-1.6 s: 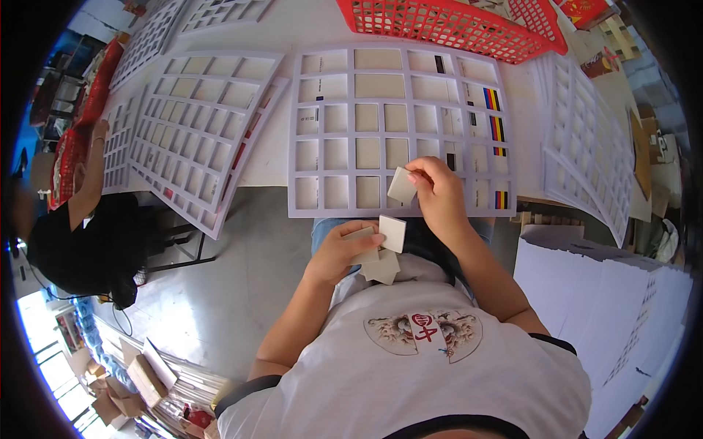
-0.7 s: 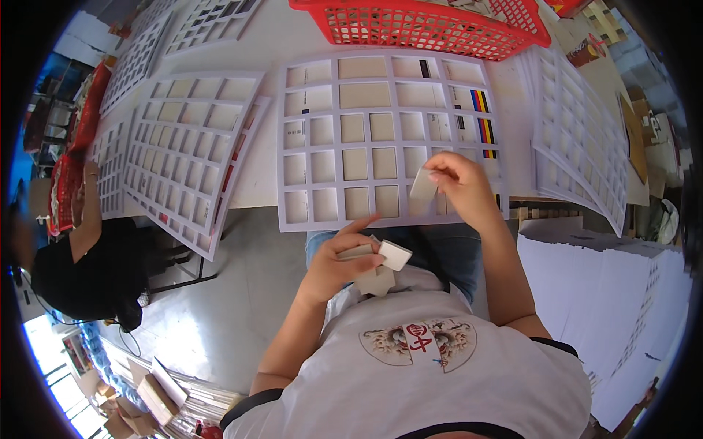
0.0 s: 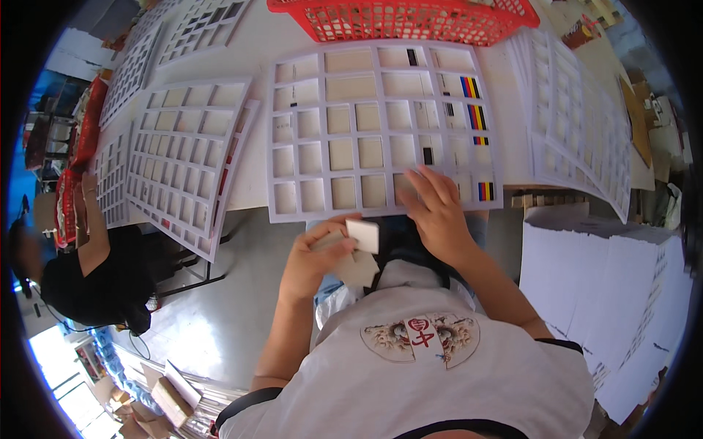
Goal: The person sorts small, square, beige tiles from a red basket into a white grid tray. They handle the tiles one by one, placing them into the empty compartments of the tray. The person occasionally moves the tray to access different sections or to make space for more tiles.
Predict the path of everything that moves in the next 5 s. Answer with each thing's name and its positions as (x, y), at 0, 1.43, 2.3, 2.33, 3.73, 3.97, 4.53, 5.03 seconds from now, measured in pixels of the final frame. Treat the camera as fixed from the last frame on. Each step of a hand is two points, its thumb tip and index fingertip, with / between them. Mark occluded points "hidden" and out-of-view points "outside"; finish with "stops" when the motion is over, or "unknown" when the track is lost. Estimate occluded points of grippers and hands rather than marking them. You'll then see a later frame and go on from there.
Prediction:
white grid tray with color bars: (379, 128) (379, 128) (379, 128) (379, 128) (379, 128) (379, 128) (379, 128) (399, 125)
bunch of beige tiles: (354, 250) (405, 220) (402, 194) (406, 198) (427, 200) (423, 234) (419, 226) (291, 239)
square beige tile: (404, 189) hidden hidden hidden hidden (452, 198) stops
square beige tile: hidden hidden (439, 181) (446, 173) hidden (510, 202) stops
square beige tile: hidden hidden hidden hidden (454, 200) (499, 186) (483, 186) (480, 211)
left hand: (351, 244)/(352, 236) (398, 206)/(402, 196) (418, 199)/(415, 170) (418, 201)/(415, 173) (437, 209)/(435, 183) (426, 239)/(432, 218) (428, 231)/(431, 213) (288, 243)/(287, 221)
right hand: (412, 220)/(398, 193) (424, 230)/(421, 203) (441, 172)/(446, 163) (451, 167)/(455, 158) (464, 205)/(470, 198) (501, 188)/(503, 176) (490, 196)/(492, 180) (484, 222)/(487, 203)

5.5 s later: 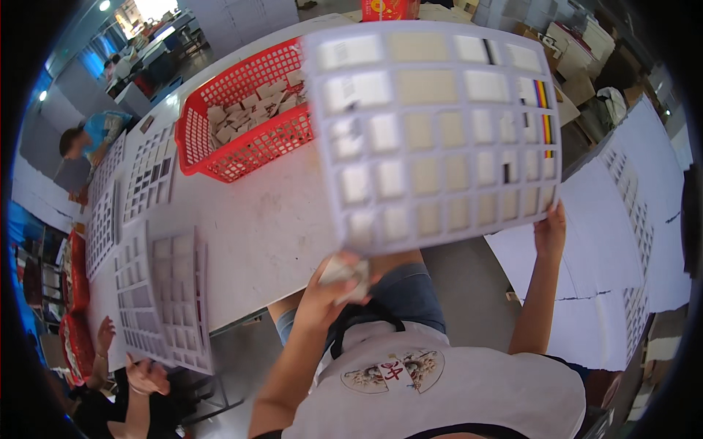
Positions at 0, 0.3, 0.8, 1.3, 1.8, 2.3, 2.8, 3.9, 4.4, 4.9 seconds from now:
white grid tray with color bars: (453, 134) (466, 109) (452, 119) stops
white grid tray with barcode: (176, 299) (176, 299) (176, 299) (163, 303) (245, 286) (299, 245) stops
white grid tray with red marks: (203, 299) (203, 299) (203, 299) (205, 297) (314, 261) (347, 275) (381, 289) stops
bunch of beige tiles: (345, 279) (398, 200) (187, 383) (202, 379) (243, 388) (297, 332) (304, 337) (299, 348) (285, 328) (317, 348)
square beige tile: hidden hidden hidden hidden hidden hidden (290, 326) (285, 308) stops
left hand: (350, 282)/(351, 259) (410, 201)/(410, 186) (181, 378)/(177, 370) (194, 378)/(193, 368) (239, 387)/(239, 373) (302, 335)/(302, 311) (315, 338)/(311, 317) (302, 345)/(302, 328) (283, 327)/(283, 309) (317, 345)/(310, 329)
right hand: (552, 203)/(549, 189) (560, 153)/(553, 150) (315, 278)/(307, 271) (200, 334)/(216, 338) (338, 294)/(334, 278) (377, 241)/(376, 227) (297, 312)/(294, 308) (307, 340)/(293, 327) (302, 330)/(306, 319) (309, 275)/(304, 273)

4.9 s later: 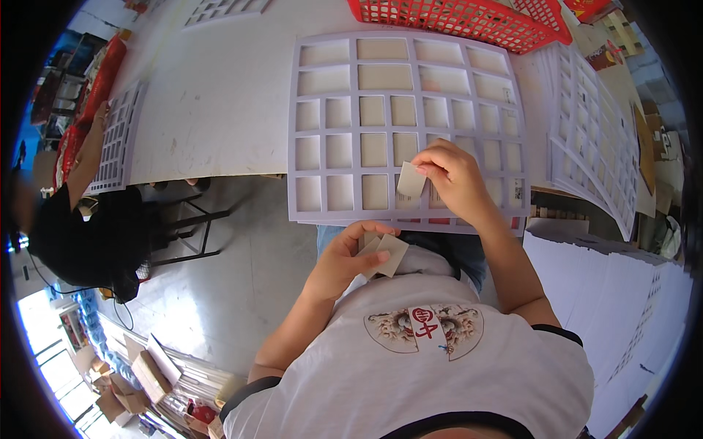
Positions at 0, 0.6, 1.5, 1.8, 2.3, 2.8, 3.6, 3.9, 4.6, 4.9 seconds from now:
bunch of beige tiles: (382, 254) (388, 234) (415, 221) (430, 218) (419, 213) (422, 206) (445, 235) (468, 227) (268, 150) (269, 158)
square beige tile: hidden (412, 230) (442, 187) stops
left hand: (385, 252)/(386, 228) (401, 237)/(399, 219) (423, 224)/(425, 199) (432, 206)/(435, 192) (423, 216)/(426, 191) (430, 214)/(423, 192) (449, 239)/(459, 222) (464, 236)/(468, 209) (293, 142)/(276, 126) (284, 153)/(274, 147)
right hand: (422, 168)/(419, 162) (420, 235)/(418, 209) (432, 232)/(436, 202) (447, 219)/(451, 197) (479, 175)/(476, 168) (474, 210)/(470, 191) (497, 201)/(497, 183) (484, 238)/(486, 221) (514, 203)/(519, 202) (509, 211)/(523, 203)

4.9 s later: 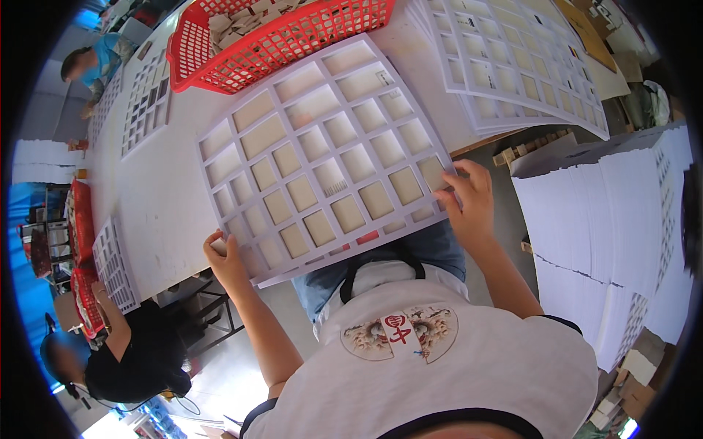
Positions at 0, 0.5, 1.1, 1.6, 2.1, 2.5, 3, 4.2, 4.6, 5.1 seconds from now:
white grid tray with barcode: (315, 157) (315, 158) (445, 78) (514, 54) (521, 37) stops
white grid tray with barcode: hidden hidden (329, 165) (329, 165) (329, 165) (329, 165) (329, 165) (320, 162) (306, 155) (306, 155)
bunch of beige tiles: (220, 246) (221, 249) (253, 180) (355, 50) (180, 183) (185, 181) (185, 180) (196, 175) (209, 118) hidden
large bunch of beige tiles: hidden hidden hidden hidden hidden hidden hidden outside outside (260, 132)
left hand: (228, 237)/(220, 235) (230, 239)/(223, 238) (285, 174)/(266, 155) (372, 54)/(365, 35) (186, 172)/(179, 169) (192, 172)/(184, 167) (194, 171)/(184, 166) (209, 165)/(196, 155) (202, 118)/(209, 106) (266, 141)/(245, 120)
right hand: (439, 191)/(448, 175) (434, 177)/(448, 160) (579, 163)/(586, 141) (600, 106)/(603, 111) outside (335, 12)/outside (355, 5)/outside (327, 11)/(294, 10) outside (275, 146)/(252, 104)

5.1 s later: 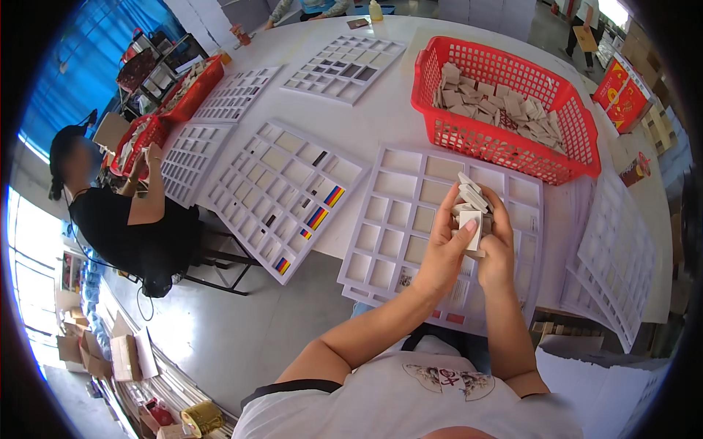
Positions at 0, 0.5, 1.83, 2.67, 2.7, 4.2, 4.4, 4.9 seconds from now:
large bunch of beige tiles: (470, 211) (480, 239) (367, 253) (342, 275) (342, 275) (399, 318) (402, 314) (419, 325)
square beige tile: hidden hidden (454, 239) (408, 282) stops
left hand: (474, 223)/(457, 186) (484, 267)/(468, 224) (361, 264)/(375, 235) (335, 282)/(349, 259) (336, 283)/(350, 259) (391, 329)/(408, 302) (396, 325)/(412, 299) (411, 345)/(427, 311)
right hand: (478, 232)/(480, 187) (485, 236)/(486, 221) (443, 265)/(444, 237) (418, 301)/(413, 293) (416, 300)/(413, 293) (448, 275)/(447, 268) (445, 287)/(441, 276) (447, 306)/(447, 302)

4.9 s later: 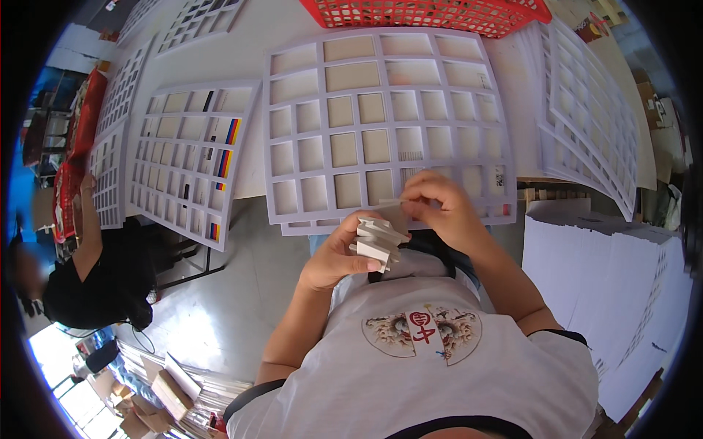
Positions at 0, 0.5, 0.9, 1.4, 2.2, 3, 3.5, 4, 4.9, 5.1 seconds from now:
large bunch of beige tiles: (378, 241) (392, 232) (384, 222) (387, 229) (404, 239) (411, 239) (416, 227) (415, 215) (428, 210) (421, 215)
square beige tile: (390, 213) (396, 200) (398, 188) (414, 177) (411, 182) stops
square beige tile: hidden hidden hidden hidden hidden hidden hidden hidden (452, 187) (477, 169)
left hand: (378, 270)/(383, 221) (399, 260)/(393, 215) (399, 242)/(377, 201) (396, 254)/(391, 218) (410, 263)/(410, 220) (421, 262)/(424, 219) (427, 251)/(422, 206) (419, 229)/(416, 178) (431, 215)/(435, 196) (426, 222)/(429, 205)
right hand: (406, 206)/(404, 202) (412, 200)/(414, 194) (416, 194)/(415, 184) (428, 172)/(421, 162) (427, 232)/(416, 214) (446, 178)/(441, 168) (438, 221)/(436, 208) (435, 203)/(441, 195) (469, 196)/(468, 182) (490, 169)/(487, 157)

